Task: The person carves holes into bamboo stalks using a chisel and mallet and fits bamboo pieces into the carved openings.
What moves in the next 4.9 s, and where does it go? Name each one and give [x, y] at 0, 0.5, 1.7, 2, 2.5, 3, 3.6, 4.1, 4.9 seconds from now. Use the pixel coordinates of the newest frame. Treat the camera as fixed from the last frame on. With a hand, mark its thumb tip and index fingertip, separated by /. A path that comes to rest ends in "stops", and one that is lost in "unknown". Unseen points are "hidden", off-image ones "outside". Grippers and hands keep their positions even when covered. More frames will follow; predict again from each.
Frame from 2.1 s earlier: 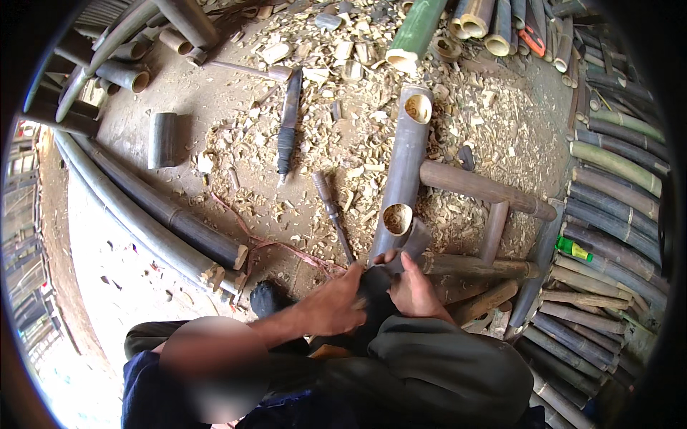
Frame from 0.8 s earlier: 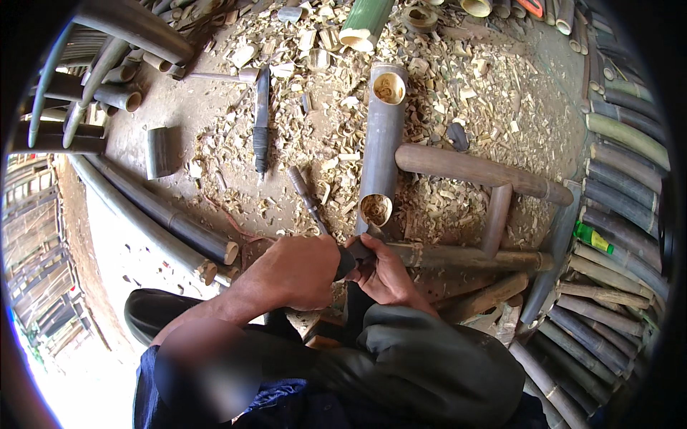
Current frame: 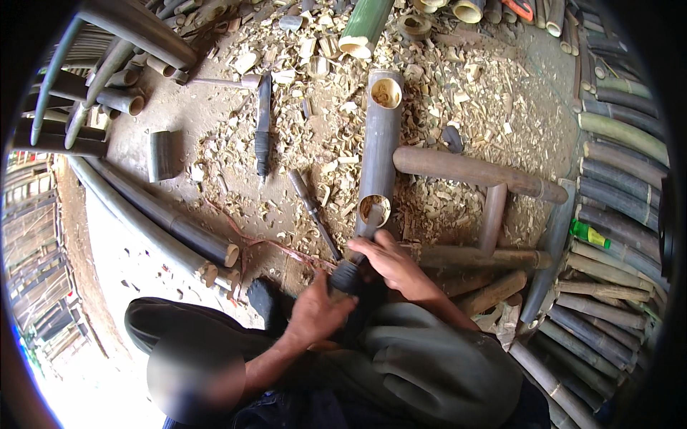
curved carving knife with black wrapped handle: [353, 263] hidden hidden hidden [398, 284] [341, 250] [337, 253] [338, 246] [402, 230]
left hand: [354, 298]/[330, 278] [370, 236]/[366, 233] [422, 203]/[442, 151] [397, 194]/[378, 136] [393, 276]/[432, 243] [308, 270]/[309, 245] [320, 277]/[320, 261] [328, 271]/[318, 254] [421, 287]/[459, 267]
right hand: [354, 241]/[362, 242] [388, 206]/[372, 206] [429, 188]/[430, 173] [405, 188]/[400, 178] [389, 271]/[389, 246] [361, 240]/[343, 243] [356, 229]/[345, 242] [353, 222]/[347, 233] [404, 252]/[401, 247]

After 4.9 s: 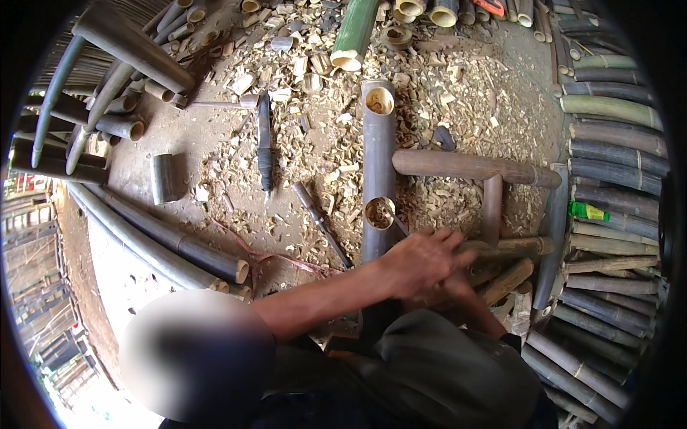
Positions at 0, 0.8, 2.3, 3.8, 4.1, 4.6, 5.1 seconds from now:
curved carving knife with black wrapped handle: [406, 231] hidden [357, 200] [448, 132] [440, 160] stops
wooden-handled chisel: [321, 223] [321, 223] [321, 223] [321, 223] [317, 221] [311, 209] [332, 223]
worn wooden club mallet: [502, 284] [502, 284] [502, 284] [502, 284] [502, 284] [489, 294] [505, 302]
left hand: [432, 280]/[465, 255] [417, 216]/[423, 157] [443, 225]/[424, 162] [372, 196]/[354, 202] [310, 188]/[288, 191] [305, 165]/[297, 168] [330, 170]/[340, 176]
right hand: [410, 253]/[406, 249] [413, 196]/[413, 191] [439, 219]/[429, 205] [471, 139]/[467, 119] [486, 176]/[503, 161] [484, 286]/[495, 284] [522, 279]/[520, 247]

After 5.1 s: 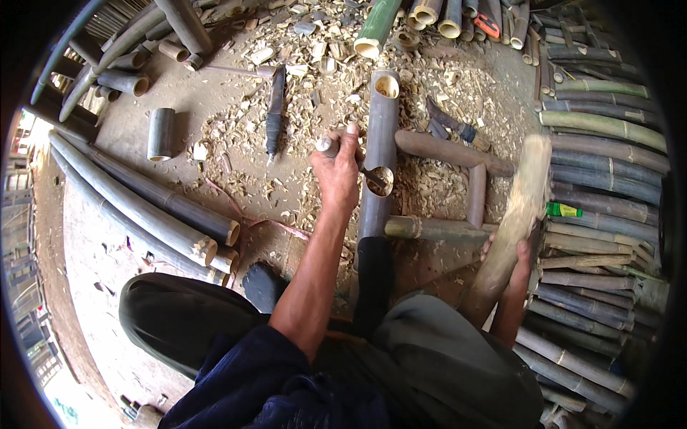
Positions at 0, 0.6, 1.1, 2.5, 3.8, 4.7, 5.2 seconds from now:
wooden-handled chisel: [354, 164] [342, 179] [330, 178] [351, 182] [355, 157] [354, 192] [382, 197]
worn wooden club mallet: [513, 231] [416, 168] [338, 146] [385, 156] [407, 142] [369, 161] [386, 153]
left hand: [349, 127]/[355, 136] [349, 145]/[361, 163] [350, 156]/[352, 158] [373, 166]/[372, 169] [354, 123]/[358, 128] [366, 152]/[360, 140] [368, 149]/[358, 137]
right hand: [513, 241]/[506, 219] [441, 219]/[450, 126] [405, 190]/[354, 105] [429, 198]/[389, 108] [454, 191]/[422, 103] [428, 194]/[367, 125] [432, 188]/[388, 117]

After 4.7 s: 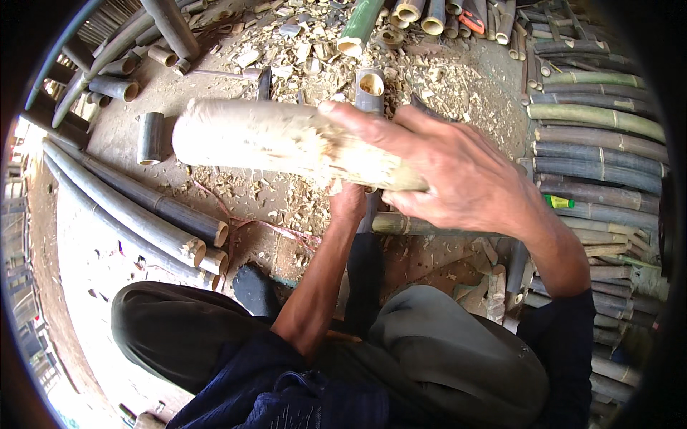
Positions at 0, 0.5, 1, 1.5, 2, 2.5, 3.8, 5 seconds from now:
wooden-handled chisel: [336, 188] [365, 192] [388, 196] [407, 200] [444, 147] [426, 156] [305, 201] [305, 201]
worn wooden club mallet: [338, 150] [354, 138] [374, 162] [430, 149] [490, 224] [467, 193] [452, 244] [466, 239]
long green bamboo pole: [362, 25] [362, 25] [362, 25] [362, 25] [362, 25] [362, 25] [362, 25] [399, 37]
left hand: [349, 147]/[343, 136] [351, 145]/[341, 133] [368, 155]/[362, 146] [438, 204]/[439, 193] [448, 172]/[436, 167] [416, 177]/[421, 163] [351, 64]/[315, 59] [289, 249]/[324, 245]
right hand: [409, 185]/[340, 116] [413, 179]/[361, 107] [409, 193]/[353, 139] [459, 207]/[450, 125] [472, 251]/[505, 223] [447, 231]/[486, 183] [441, 260]/[476, 235] [354, 154]/[338, 145]

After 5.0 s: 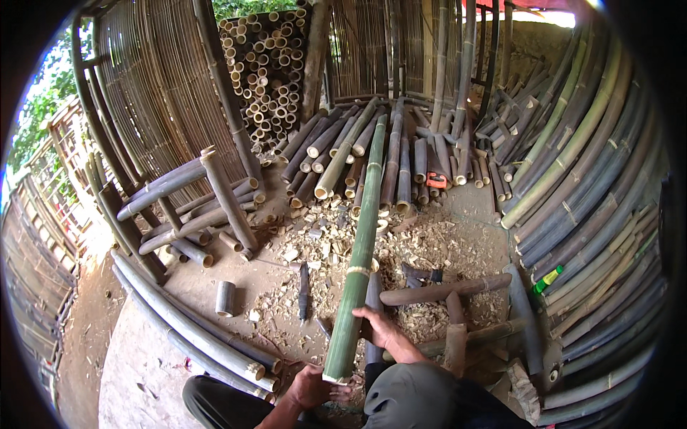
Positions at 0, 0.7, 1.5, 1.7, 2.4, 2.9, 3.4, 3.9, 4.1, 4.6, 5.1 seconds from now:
long green bamboo pole: [365, 236] [359, 240] [374, 244] [361, 247] [386, 195] [410, 176] [443, 172] [445, 256] [406, 265] [370, 229] [395, 265]
left hand: [320, 366]/[345, 367] [351, 386]/[341, 376] [341, 388]/[350, 385] [357, 395]/[342, 385] [384, 349]/[361, 329] [415, 242]/[393, 198] [414, 251]/[399, 215] [438, 271]/[423, 224] [429, 292]/[429, 242] [428, 287]/[439, 247] [415, 316]/[424, 264]
right hand: [356, 310]/[349, 308] [346, 340]/[341, 339] [351, 291]/[341, 299] [351, 291]/[352, 297] [360, 253]/[375, 240] [366, 284]/[378, 255] [478, 224]/[459, 190] [525, 223]/[520, 195] [508, 229]/[507, 209] [499, 234]/[503, 225] [486, 238]/[485, 218]

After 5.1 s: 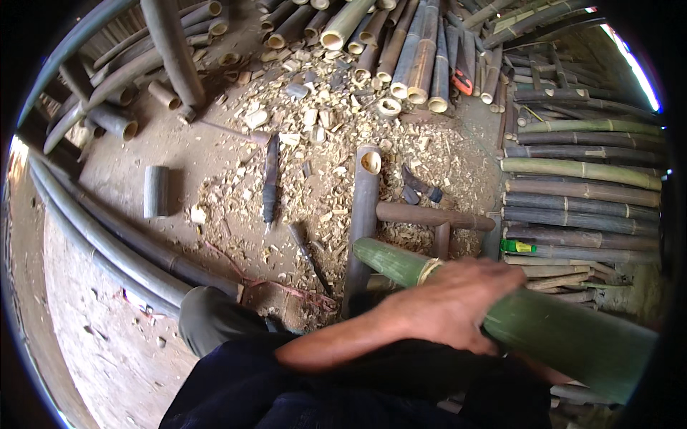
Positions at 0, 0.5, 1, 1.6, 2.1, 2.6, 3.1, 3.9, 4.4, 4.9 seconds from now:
curved carving knife with black wrapped handle: [425, 189] [425, 189] [425, 189] [425, 189] [425, 189] [425, 189] [425, 189] [412, 183] [436, 186] [367, 292]
long green bamboo pole: [526, 320] [572, 220] [508, 88] [601, 272] [584, 298] [541, 164] [419, 159] [385, 75] stops
left hand: [487, 340]/[517, 282] [430, 286]/[432, 244] [409, 277]/[411, 244] [426, 283]/[428, 223] [420, 278]/[420, 247] [362, 315]/[334, 268] [345, 350]/[310, 333] [288, 149]/[331, 141] [353, 200]/[355, 187] [348, 332]/[331, 302]

